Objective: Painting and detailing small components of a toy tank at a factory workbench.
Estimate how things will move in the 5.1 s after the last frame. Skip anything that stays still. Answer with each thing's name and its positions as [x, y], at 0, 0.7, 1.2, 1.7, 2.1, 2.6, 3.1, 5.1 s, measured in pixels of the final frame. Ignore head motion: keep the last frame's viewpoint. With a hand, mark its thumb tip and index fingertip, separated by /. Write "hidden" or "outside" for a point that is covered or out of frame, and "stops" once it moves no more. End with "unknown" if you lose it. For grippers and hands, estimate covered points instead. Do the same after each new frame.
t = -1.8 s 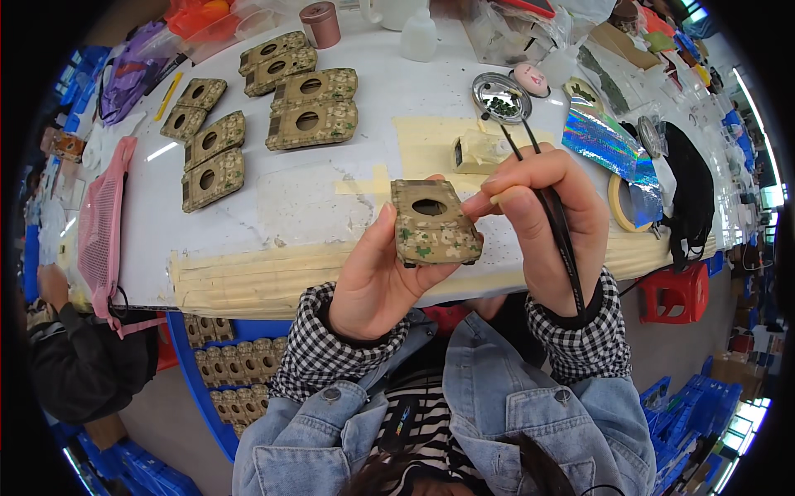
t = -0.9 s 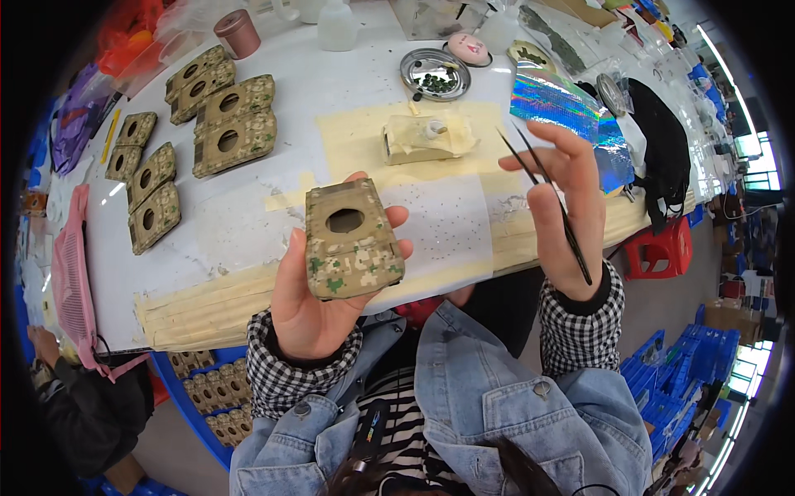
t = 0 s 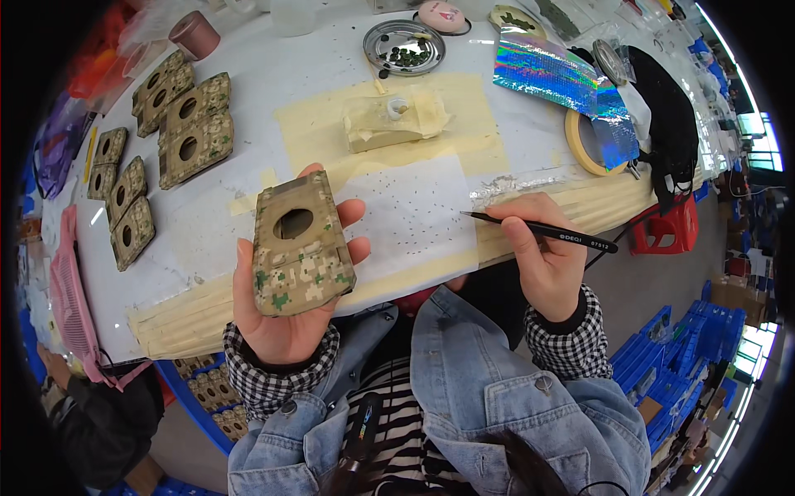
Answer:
camouflage toy tank hull: [299, 243] [302, 244] [321, 228] [330, 229] [330, 230] [330, 230] [329, 230] hidden
black tweezers: hidden [546, 229] [514, 293] [464, 343] [461, 343] [461, 343] hidden [460, 333]
left hand: [220, 236]/[311, 177] [223, 234]/[311, 176] [250, 224]/[330, 176] [262, 223]/[335, 177] stops

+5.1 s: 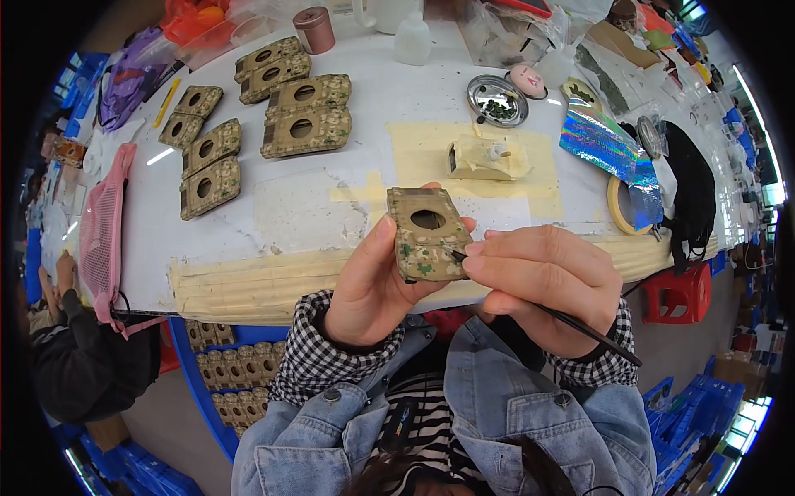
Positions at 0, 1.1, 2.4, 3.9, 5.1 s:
camouflage toy tank hull: hidden hidden [448, 254] [615, 249] [513, 270]
black tweezers: [547, 308] [546, 308] [514, 273] [656, 269] [573, 282]
right hand: [479, 313]/[478, 264] [476, 313]/[478, 263] [479, 287]/[484, 235] [605, 286]/[643, 228] [544, 290]/[549, 262]

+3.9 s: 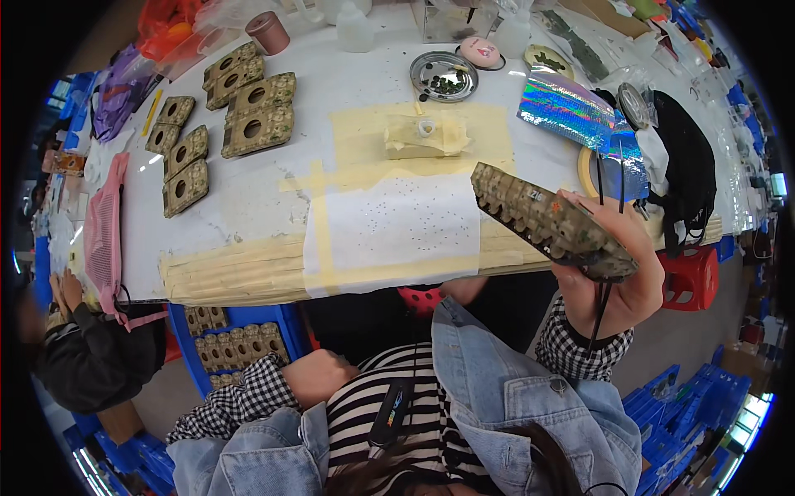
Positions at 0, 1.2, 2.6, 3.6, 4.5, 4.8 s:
camouflage toy tank hull: [550, 223] [414, 249] [329, 208] hidden [316, 211] [310, 222]
black tweezers: [607, 248] [486, 262] [506, 150] [478, 210] [477, 141] [531, 195]
thin glue applicator needle with yellow grip: [424, 126] [424, 126] [438, 117] [407, 216] [430, 126] [432, 128]
left hand: [344, 390]/[351, 376] [284, 322]/[360, 287] [272, 191]/[359, 165] unknown
right hand: [539, 268]/[589, 198] [459, 270]/[447, 240] [466, 123]/[475, 110] [423, 207]/[423, 197] [444, 124]/[454, 110] [505, 177]/[515, 135]

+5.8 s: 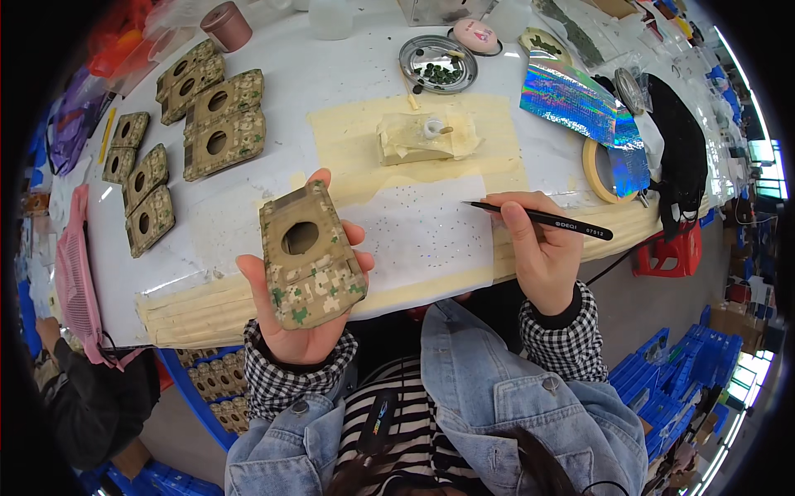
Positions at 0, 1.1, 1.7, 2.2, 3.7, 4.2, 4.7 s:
camouflage toy tank hull: [308, 254] [324, 247] [345, 241] [315, 272] [315, 305] [319, 308] [326, 314]
black tweezers: [540, 218] [564, 218] [509, 237] [517, 182] [523, 172] [514, 178] [515, 179]
left hand: [227, 261]/[316, 185] [236, 245]/[326, 183] [255, 230]/[351, 186] [210, 261]/[331, 180] [208, 283]/[358, 198] [215, 293]/[358, 202] [223, 304]/[362, 203]
right hand: [504, 210]/[497, 201] [527, 210]/[509, 199] [428, 274]/[407, 238] [465, 203]/[430, 187] [492, 172]/[451, 176] [490, 181]/[457, 192] [483, 186]/[453, 196]

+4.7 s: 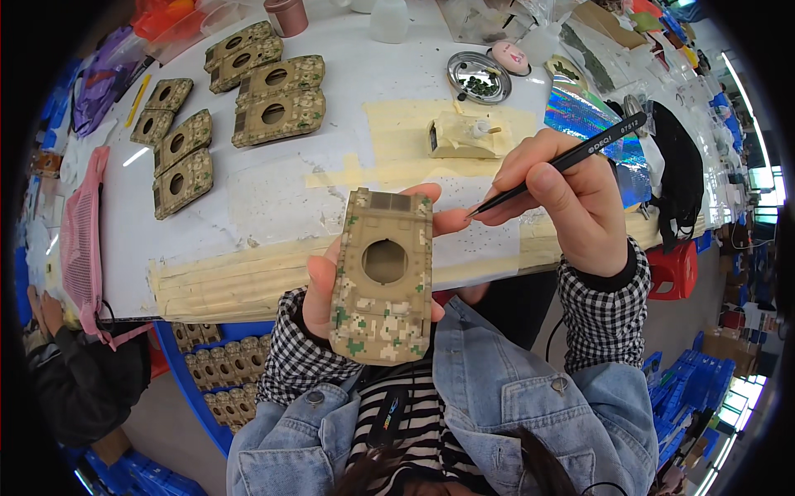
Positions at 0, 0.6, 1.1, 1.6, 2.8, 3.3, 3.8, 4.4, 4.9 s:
camouflage toy tank hull: [384, 275] [380, 273] [373, 270] [373, 269] [372, 267] [372, 267] [382, 249] [390, 240] [390, 238]
black tweezers: [558, 166] [555, 161] [549, 154] hidden [546, 149] [545, 147] [564, 171] [524, 170] [526, 171]
left hand: [297, 243]/[414, 185] [287, 234]/[404, 182] [273, 236]/[403, 182] [272, 232]/[401, 181] [264, 228]/[400, 178] [264, 227]/[401, 179] [272, 232]/[401, 175] [289, 221]/[405, 175] [291, 219]/[405, 175]
right hand: [535, 168]/[507, 179] [537, 161]/[506, 171] [532, 151]/[498, 162] unknown

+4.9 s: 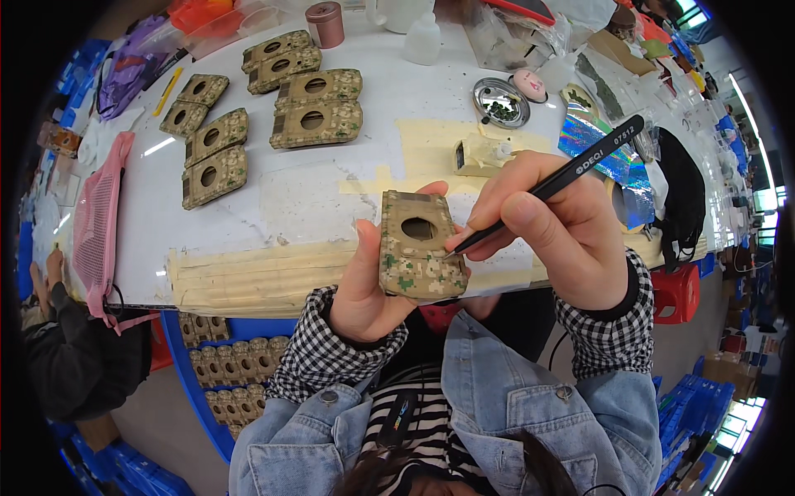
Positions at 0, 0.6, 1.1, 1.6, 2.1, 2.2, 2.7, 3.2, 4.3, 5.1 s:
black tweezers: [548, 187] [549, 190] [550, 194] [552, 197] [553, 199] [553, 199] [554, 201] [554, 200] [552, 184] [551, 223]
thin glue applicator needle with yellow grip: [512, 153] [512, 153] [512, 153] [512, 153] [512, 153] [512, 153] [512, 153] [512, 153] [510, 151] [482, 218]
right hand: [516, 200]/[487, 224] [520, 204]/[484, 222] [521, 208]/[485, 222] [522, 213]/[486, 222] [520, 216]/[482, 219] [518, 216]/[481, 219] [519, 219]/[482, 222] [518, 218]/[481, 221] [524, 159]/[533, 146] [513, 204]/[496, 199]

